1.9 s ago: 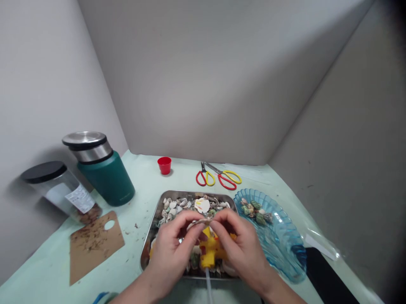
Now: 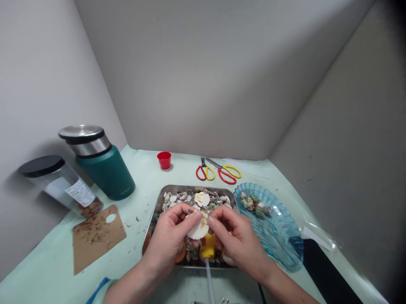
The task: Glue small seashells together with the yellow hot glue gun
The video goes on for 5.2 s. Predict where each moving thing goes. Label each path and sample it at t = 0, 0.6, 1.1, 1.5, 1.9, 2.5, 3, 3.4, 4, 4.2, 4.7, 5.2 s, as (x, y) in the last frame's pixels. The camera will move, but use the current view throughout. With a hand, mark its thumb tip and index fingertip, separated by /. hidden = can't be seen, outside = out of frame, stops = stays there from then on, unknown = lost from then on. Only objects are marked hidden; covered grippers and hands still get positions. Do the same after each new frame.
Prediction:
white seashell ornament: (199, 226) (199, 221) (199, 222) (200, 220) (200, 221) (200, 221) (201, 224) (203, 222) (203, 215) (202, 213) (247, 192) (255, 189)
left hand: (202, 211)/(198, 219) (206, 213)/(205, 211) (202, 213)/(200, 215) (203, 222)/(206, 223) (205, 223)/(207, 220) (201, 223)/(205, 224) (199, 217)/(198, 220) (204, 215)/(200, 208) (202, 216)/(199, 216) (201, 215)/(199, 216) (205, 216)/(203, 213) (207, 222)/(208, 225)
right hand: (210, 218)/(213, 230) (212, 218)/(214, 228) (209, 220)/(211, 228) (211, 224)/(208, 225) (212, 223)/(210, 227) (213, 224)/(209, 226) (210, 223)/(209, 222) (212, 215)/(213, 221) (214, 215)/(214, 219) (211, 217)/(212, 219) (253, 192)/(255, 198) (260, 189)/(263, 193)

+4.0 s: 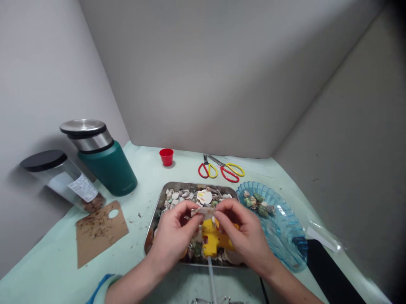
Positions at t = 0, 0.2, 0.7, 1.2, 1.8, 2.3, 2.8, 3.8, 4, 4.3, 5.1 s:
white seashell ornament: (206, 213) (206, 211) (251, 191) (258, 187) (249, 191) stops
yellow hot glue gun: (212, 237) (212, 237) (212, 237) (212, 237) (212, 237) (212, 237) (225, 237) (273, 229) (273, 229) (274, 230) (282, 227)
left hand: (205, 214)/(202, 214) (205, 214)/(202, 214) (208, 214)/(206, 211) (210, 221)/(211, 223) (208, 220)/(209, 221) (189, 205)/(190, 213) (167, 230)/(165, 231) (206, 217)/(203, 212) (198, 212)/(198, 207) (202, 223)/(207, 221) (217, 195)/(221, 196)
right hand: (218, 213)/(217, 218) (215, 216)/(216, 217) (257, 190)/(259, 197) (264, 188)/(267, 191) (256, 194)/(255, 196) (244, 250)/(239, 236) (240, 250)/(230, 233) (261, 246)/(250, 229) unknown

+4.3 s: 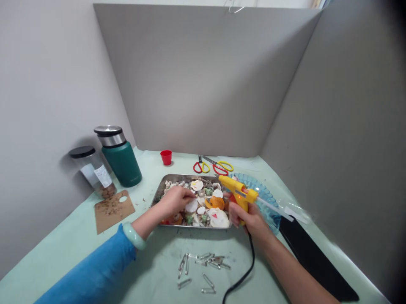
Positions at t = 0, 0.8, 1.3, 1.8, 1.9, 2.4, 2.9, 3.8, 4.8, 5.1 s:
yellow hot glue gun: (240, 193) (248, 192) (248, 191) (220, 176) (204, 175) (207, 172) (205, 176) (209, 175) (211, 169) (207, 171)
small metal hair clip: hidden hidden hidden (188, 184) (191, 184) (187, 184) (191, 187) (190, 182) (194, 186) (195, 191)
left hand: (192, 199)/(197, 199) (205, 181)/(209, 183) (209, 179)/(210, 180) (192, 181)/(190, 181) (189, 181)/(190, 182) (189, 179)/(186, 180) (192, 181)/(189, 182) (186, 177)/(183, 177) (193, 183)/(195, 184) (195, 192)/(194, 190)
right hand: (230, 203)/(225, 196) (238, 200)/(232, 193) (238, 200)/(232, 193) (208, 187)/(209, 182) (193, 184)/(198, 181) (198, 185)/(201, 182) (195, 188)/(199, 187) (201, 184)/(206, 182) (198, 182)/(200, 177) (195, 186)/(197, 180)

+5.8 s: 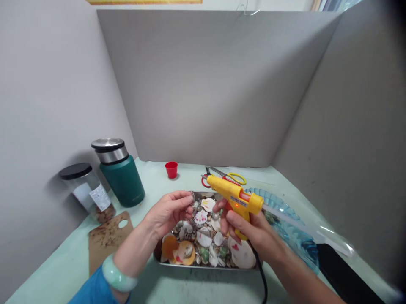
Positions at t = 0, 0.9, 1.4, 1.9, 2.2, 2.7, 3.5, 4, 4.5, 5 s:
yellow hot glue gun: (238, 198) (224, 206) stops
left hand: (195, 200)/(193, 198) (189, 192)/(188, 193) (191, 194)/(189, 192) (190, 195)/(190, 193) (190, 193)/(190, 190) (191, 194)/(192, 191) stops
right hand: (228, 212)/(219, 211) (218, 220)/(213, 226) (217, 220)/(214, 226) (217, 217)/(214, 224) (215, 220)/(213, 228) (218, 218)/(213, 223) (218, 220)/(215, 222) (216, 225)/(215, 229) (219, 221)/(216, 225) (218, 220)/(215, 223)

